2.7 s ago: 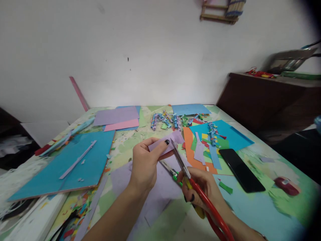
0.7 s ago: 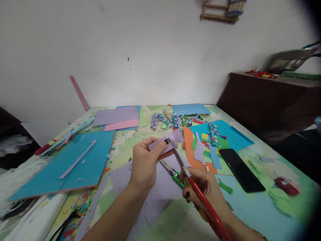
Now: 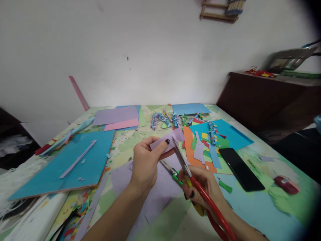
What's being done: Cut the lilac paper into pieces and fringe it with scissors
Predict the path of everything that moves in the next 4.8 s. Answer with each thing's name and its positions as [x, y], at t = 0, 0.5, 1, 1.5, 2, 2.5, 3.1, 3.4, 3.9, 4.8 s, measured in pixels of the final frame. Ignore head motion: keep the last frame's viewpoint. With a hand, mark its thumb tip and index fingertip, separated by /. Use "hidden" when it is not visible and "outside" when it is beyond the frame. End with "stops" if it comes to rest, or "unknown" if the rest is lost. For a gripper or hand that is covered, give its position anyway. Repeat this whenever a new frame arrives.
right hand: [185, 191]/[181, 183] [184, 192]/[183, 185] [183, 192]/[180, 182] [178, 186]/[175, 172] [185, 187]/[179, 179] [184, 189]/[179, 178] [179, 187]/[179, 180] [180, 189]/[180, 182] [184, 190]/[176, 176] [177, 192]/[176, 177]

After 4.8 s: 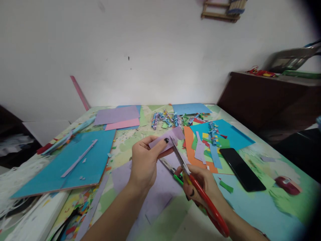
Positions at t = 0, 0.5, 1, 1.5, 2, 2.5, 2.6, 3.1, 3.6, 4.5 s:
right hand: [178, 192]/[177, 177] [181, 192]/[179, 178] [179, 189]/[179, 179] [183, 191]/[176, 177] [180, 194]/[178, 178] [179, 192]/[179, 179] [180, 193]/[179, 179] [177, 190]/[180, 180] [181, 190]/[178, 176] [185, 189]/[179, 180]

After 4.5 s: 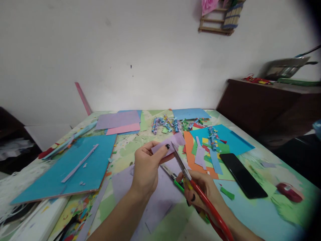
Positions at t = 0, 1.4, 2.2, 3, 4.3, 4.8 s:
right hand: [185, 194]/[180, 185] [181, 197]/[179, 185] [179, 195]/[182, 188] [183, 195]/[180, 186] [179, 195]/[180, 185] [179, 195]/[180, 186]

